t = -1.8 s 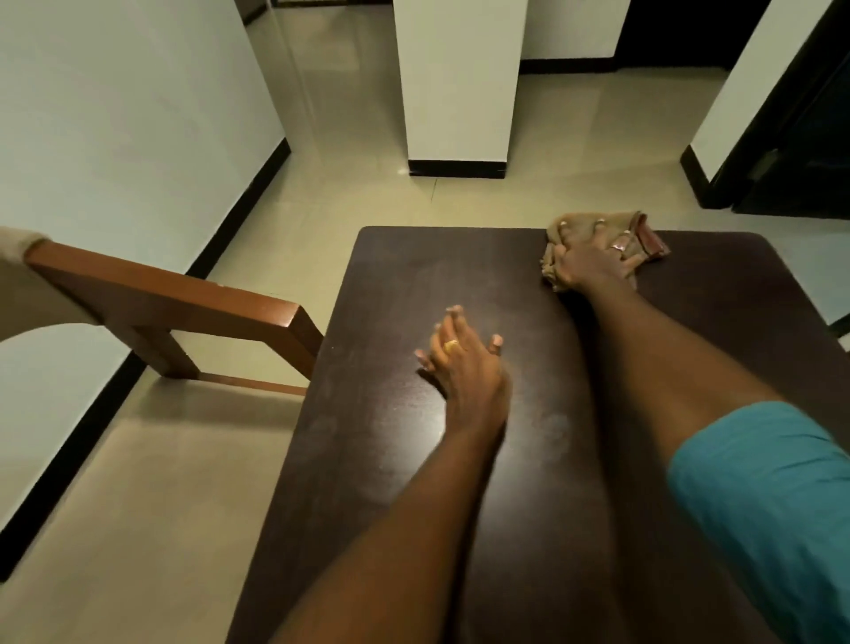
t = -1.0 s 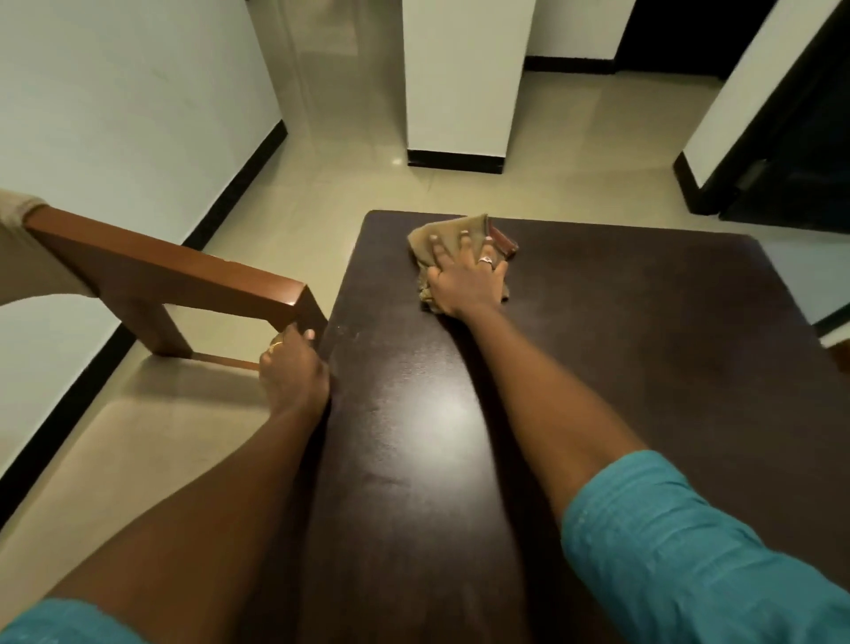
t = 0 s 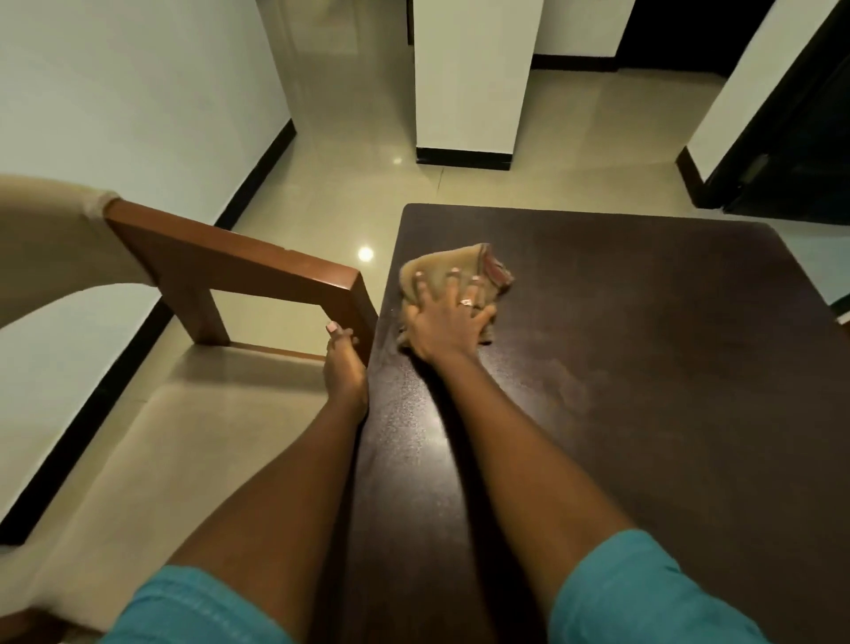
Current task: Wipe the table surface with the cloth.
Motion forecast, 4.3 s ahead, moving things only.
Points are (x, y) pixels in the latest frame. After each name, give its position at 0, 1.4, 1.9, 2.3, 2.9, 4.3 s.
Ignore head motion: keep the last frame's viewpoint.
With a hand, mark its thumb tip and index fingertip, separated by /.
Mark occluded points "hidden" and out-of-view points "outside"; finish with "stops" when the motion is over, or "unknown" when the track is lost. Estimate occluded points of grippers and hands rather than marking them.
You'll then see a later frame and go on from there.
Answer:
tan cleaning cloth: (452, 288) (491, 401) (601, 460) outside (420, 613) outside
left hand: (326, 320)/(360, 329) (344, 475)/(356, 470) (353, 537)/(337, 492) (359, 540)/(342, 495) outside/(330, 605) outside
right hand: (408, 299)/(422, 270) (440, 432)/(453, 381) (563, 497)/(565, 435) outside outside/(370, 623) outside

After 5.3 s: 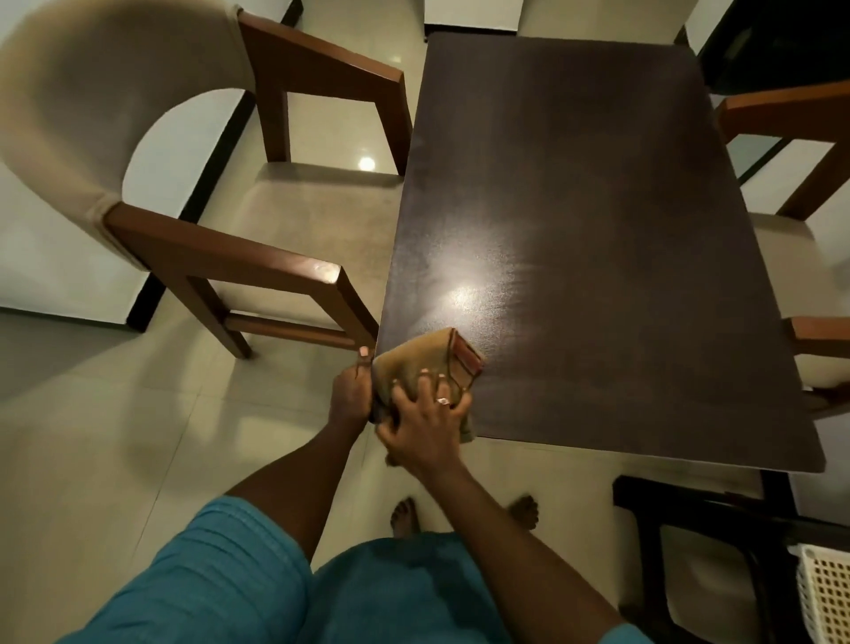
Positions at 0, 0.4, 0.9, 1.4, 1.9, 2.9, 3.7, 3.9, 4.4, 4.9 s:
tan cleaning cloth: (425, 378) (431, 380) (705, 416) (531, 419) (769, 411) (412, 301) (452, 224) (530, 183) (549, 174) (488, 188)
left hand: (361, 353)/(377, 376) (346, 370)/(351, 368) (405, 386)/(388, 367) (481, 382)/(464, 356) (534, 359)/(517, 336) (360, 291)/(369, 305) (401, 216)/(406, 229) (404, 197)/(406, 208) stops
right hand: (383, 427)/(395, 408) (403, 393)/(407, 356) (670, 404)/(702, 375) (495, 435)/(490, 391) (748, 402)/(769, 385) (414, 318)/(407, 311) (451, 243)/(441, 228) (517, 193)/(521, 182) (518, 174)/(533, 162) (475, 194)/(477, 187)

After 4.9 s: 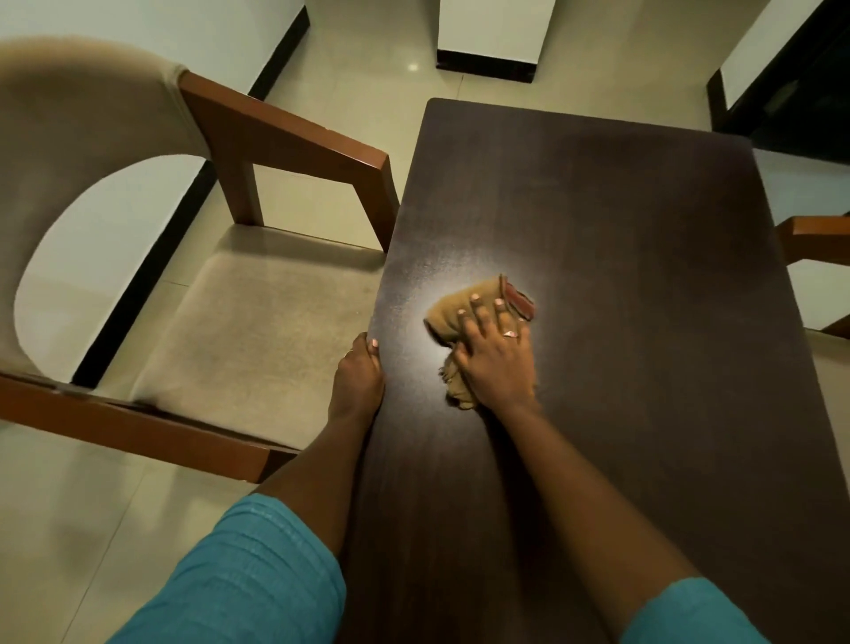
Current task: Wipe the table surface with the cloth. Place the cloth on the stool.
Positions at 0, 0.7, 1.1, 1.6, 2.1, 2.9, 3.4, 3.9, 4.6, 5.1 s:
tan cleaning cloth: (478, 332) (459, 447) (553, 477) (577, 507) (585, 516) (635, 484) (766, 585) outside outside outside
left hand: (371, 339)/(375, 342) (370, 342)/(371, 348) (379, 383)/(375, 361) (446, 460)/(446, 429) (538, 480)/(535, 449) (618, 459)/(611, 446) (772, 584)/(752, 546) outside outside outside
right hand: (459, 346)/(466, 323) (425, 471)/(436, 432) (530, 504)/(533, 460) (618, 513)/(646, 479) (606, 532)/(602, 507) (676, 467)/(676, 441) (816, 593)/(833, 563) outside outside outside

